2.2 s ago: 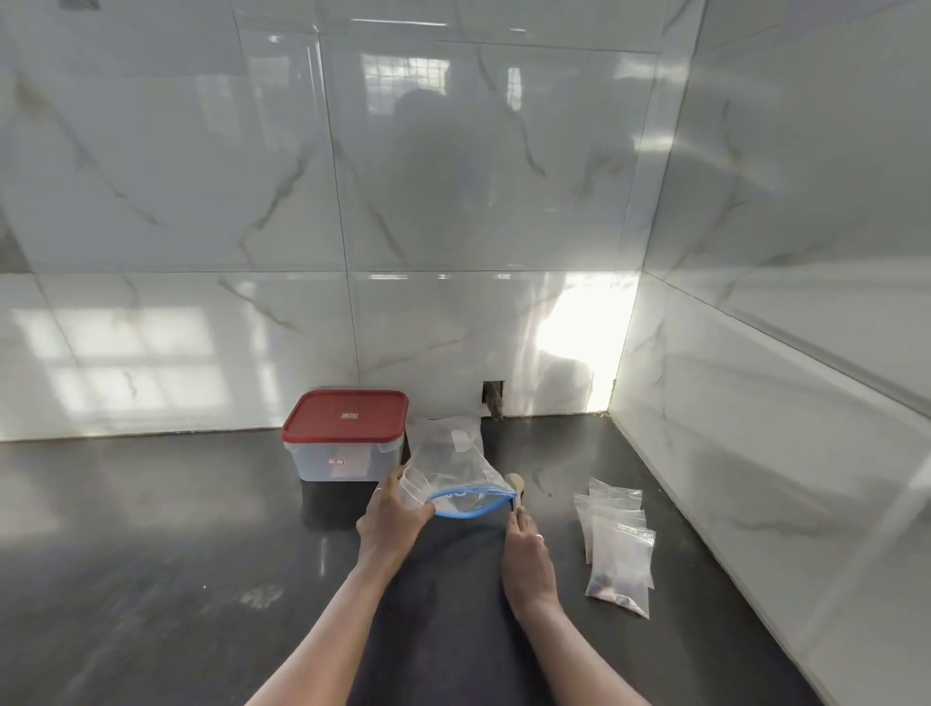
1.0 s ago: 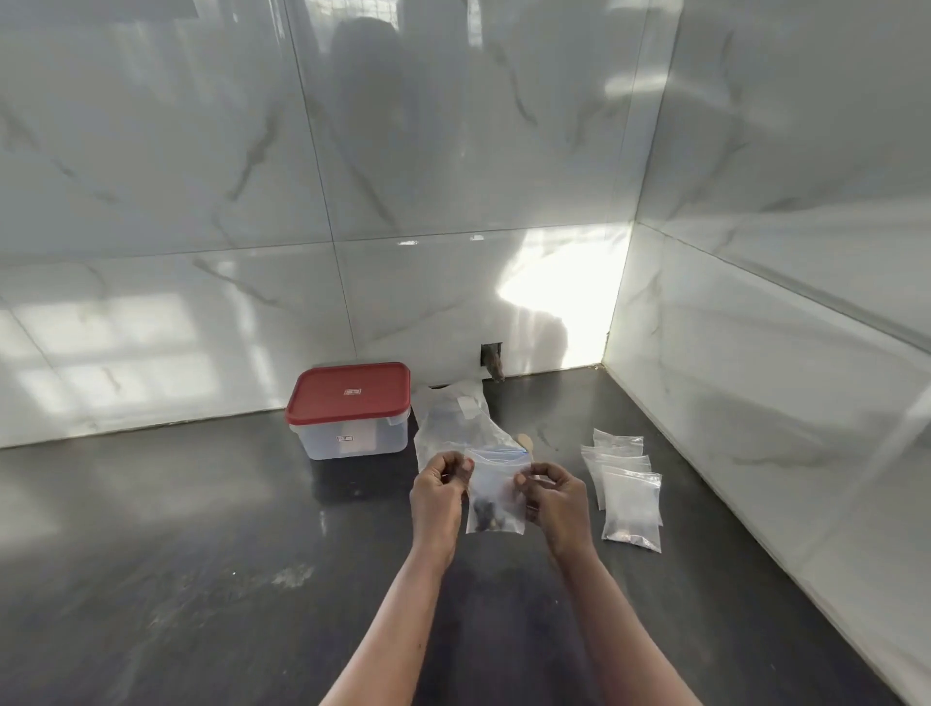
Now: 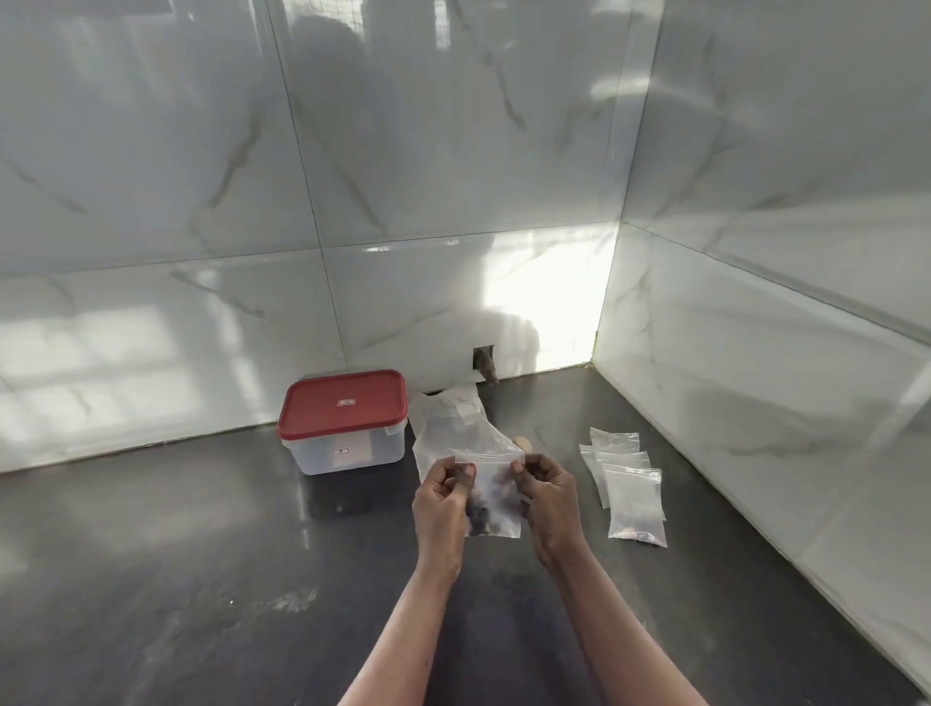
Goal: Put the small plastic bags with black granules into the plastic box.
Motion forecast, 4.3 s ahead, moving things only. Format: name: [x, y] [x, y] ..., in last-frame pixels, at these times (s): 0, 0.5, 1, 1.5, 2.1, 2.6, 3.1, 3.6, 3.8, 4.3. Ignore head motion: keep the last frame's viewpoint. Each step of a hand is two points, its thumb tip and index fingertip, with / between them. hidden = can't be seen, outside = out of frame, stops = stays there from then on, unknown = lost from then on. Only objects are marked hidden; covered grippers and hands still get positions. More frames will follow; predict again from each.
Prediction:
small bag of black granules: [495, 498] [497, 499] [499, 499] [508, 504] [582, 514] [663, 512] [677, 499] [668, 503] [663, 496] [644, 521]
left hand: [470, 468]/[473, 469] [473, 471]/[476, 473] [481, 471]/[482, 479] [488, 477]/[487, 478] [531, 481]/[538, 485] [588, 484]/[593, 485] [611, 486]/[621, 491] [611, 483]/[604, 477] [567, 467]/[563, 460] [425, 484]/[404, 478]
right hand: [507, 465]/[507, 467] [502, 471]/[503, 468] [485, 471]/[486, 468] [485, 479]/[486, 473] [563, 481]/[566, 487] [630, 491]/[632, 490] [668, 501]/[661, 501] [671, 503]/[671, 500] [632, 483]/[643, 474] [450, 546]/[456, 487]

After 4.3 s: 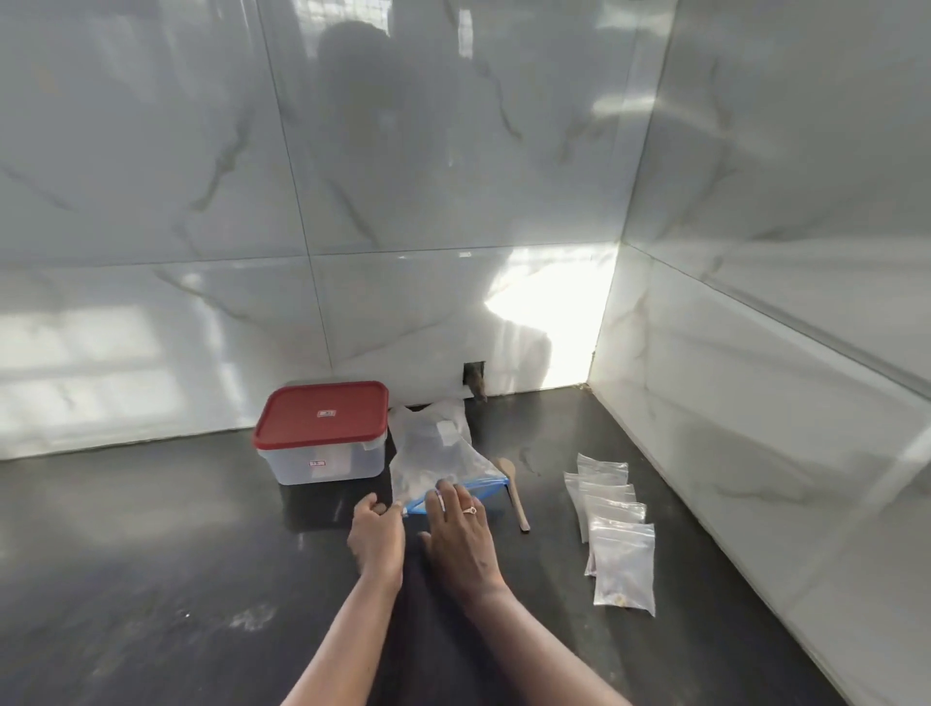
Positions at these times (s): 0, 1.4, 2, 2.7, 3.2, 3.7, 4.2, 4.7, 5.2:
large zip bag with blue slider seal: [438, 454] [472, 461] [438, 444] [430, 446] [440, 486] [447, 482] [445, 469] [446, 479] [445, 488]
left hand: [396, 503]/[377, 494] [389, 442]/[393, 441] [344, 420]/[357, 436] [340, 426]/[361, 435] [380, 505]/[389, 501] [382, 532]/[389, 500] [399, 504]/[402, 494] [387, 543]/[401, 521] [410, 508]/[399, 502]
right hand: [417, 571]/[427, 509] [545, 407]/[531, 404] [516, 397]/[511, 411] [506, 430]/[513, 422] [489, 462]/[516, 448] [480, 543]/[486, 520] [498, 516]/[494, 510] [512, 534]/[506, 533] [481, 533]/[500, 506]

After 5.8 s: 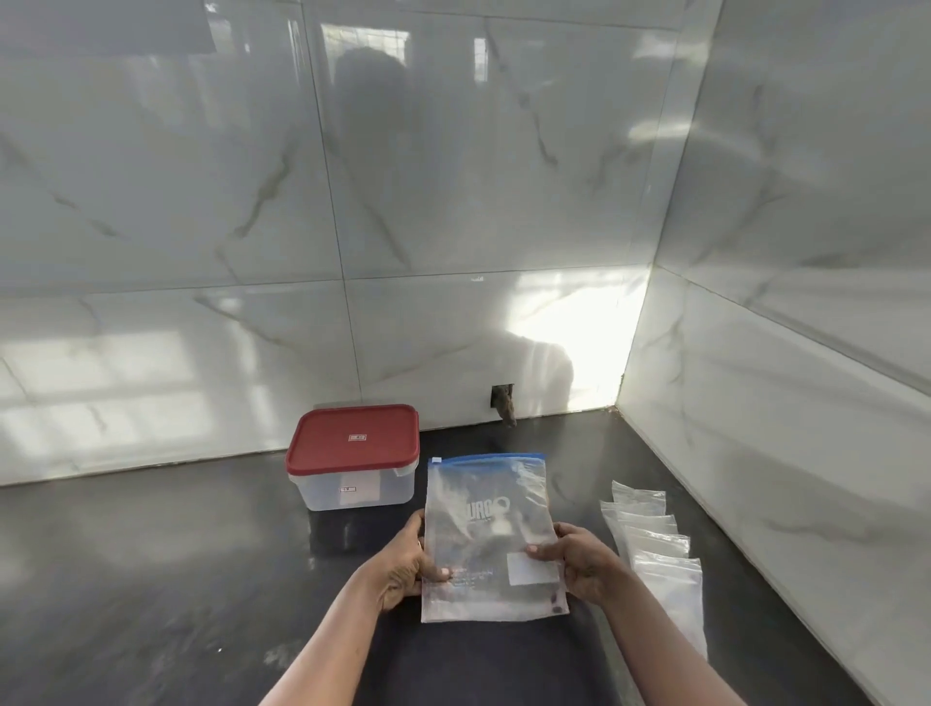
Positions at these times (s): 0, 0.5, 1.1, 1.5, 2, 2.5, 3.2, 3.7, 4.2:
large zip bag with blue slider seal: [492, 539] [501, 516] [494, 520] [499, 515] [494, 506] [480, 499] [486, 495] [496, 499] [500, 509]
left hand: [446, 588]/[450, 520] [466, 502]/[475, 488] [447, 465]/[463, 462] [456, 465]/[475, 455] [527, 437]/[511, 382] [511, 421]/[519, 417] [409, 421]/[406, 410] [430, 429]/[434, 420] [437, 439]/[447, 428]
right hand: [525, 564]/[519, 543] [545, 552]/[540, 508] [539, 514]/[539, 485] [553, 459]/[560, 458] [534, 442]/[526, 440] [517, 511]/[512, 502] [533, 452]/[531, 447] [548, 427]/[582, 395] [459, 424]/[445, 422]

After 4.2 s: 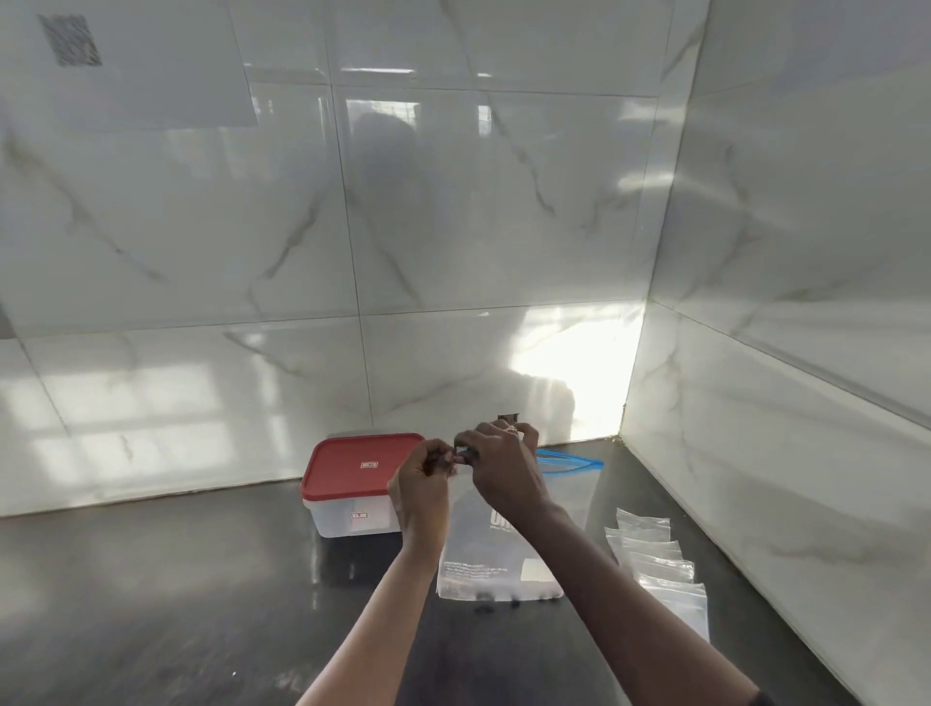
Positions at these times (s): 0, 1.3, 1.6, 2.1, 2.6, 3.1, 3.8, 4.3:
large zip bag with blue slider seal: [506, 530] [466, 511] [491, 459] [512, 424] [511, 419] [507, 429] stops
clear plastic box: [356, 514] [356, 514] [356, 514] [356, 514] [356, 514] [379, 522] [481, 662] [497, 670]
red plastic lid: [362, 464] [362, 464] [362, 464] [362, 464] [362, 464] [375, 476] [478, 592] [482, 608]
left hand: [446, 463]/[456, 451] [430, 472]/[418, 465] [443, 434]/[451, 423] [470, 391]/[464, 389] [345, 419]/[329, 410] [329, 468]/[330, 472] [396, 544]/[401, 569] outside/[406, 578]
right hand: [466, 448]/[453, 446] [520, 502]/[522, 493] [545, 460]/[542, 454] [564, 443]/[554, 435] [494, 444]/[495, 441] [426, 471]/[435, 477] [548, 552]/[554, 572] [386, 705]/[434, 657]

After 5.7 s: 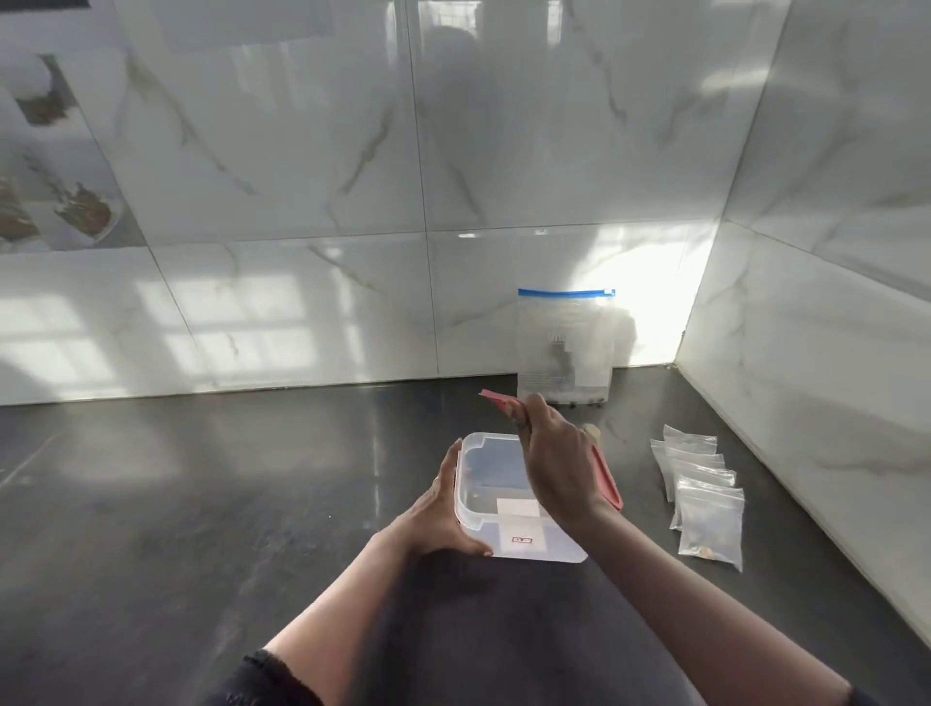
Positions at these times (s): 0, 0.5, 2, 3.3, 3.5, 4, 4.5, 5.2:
red plastic lid: [560, 444] [588, 376] [452, 425] stops
small bag of black granules: [711, 524] [711, 524] [711, 524] [706, 537] [711, 525] [649, 420] [547, 480] [552, 496]
small bag of black granules: [704, 477] [704, 477] [704, 477] [697, 487] [675, 478] [593, 415] [496, 483] [499, 499]
left hand: [489, 554]/[475, 444] [462, 533]/[437, 439] [471, 392]/[462, 384] [695, 473]/[690, 461] [676, 457]/[672, 450] [589, 384]/[591, 388] [496, 462]/[504, 461] [568, 415]/[575, 414]
right hand: [512, 405]/[520, 413] [625, 304]/[623, 324] [543, 418]/[536, 417] [738, 517]/[726, 517] [732, 499]/[712, 492] [647, 394]/[631, 390] [543, 446]/[525, 452] [594, 417]/[576, 413]

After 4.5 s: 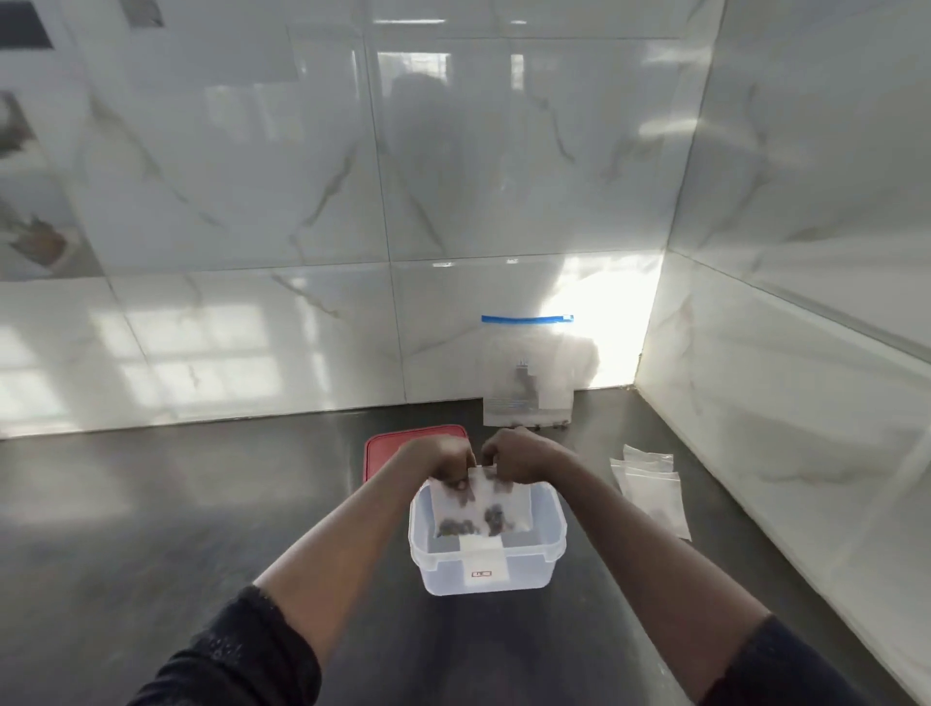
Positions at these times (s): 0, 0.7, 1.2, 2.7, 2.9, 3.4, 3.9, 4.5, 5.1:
small bag of black granules: [658, 504] [658, 504] [659, 507] [577, 417] [526, 441] [515, 521] [511, 521] hidden hidden
small bag of black granules: [623, 475] [623, 475] [625, 483] [535, 415] [484, 442] [457, 522] [464, 528] hidden hidden
small bag of black granules: [649, 460] [649, 460] [649, 460] [649, 460] [649, 460] [649, 460] [649, 460] [651, 472] [644, 488]
left hand: [458, 486]/[466, 484] [528, 437]/[535, 436] [603, 441]/[614, 445] [522, 387]/[543, 394] [480, 417]/[491, 420] [460, 496]/[468, 491] [535, 437]/[534, 434] [633, 454]/[628, 458] [636, 458]/[633, 458]
right hand: [502, 468]/[486, 475] [552, 438]/[536, 435] [650, 468]/[650, 463] [589, 385]/[574, 391] [528, 406]/[505, 405] [508, 491]/[491, 496] [550, 442]/[542, 443] [670, 461]/[658, 458] [671, 461]/[653, 458]

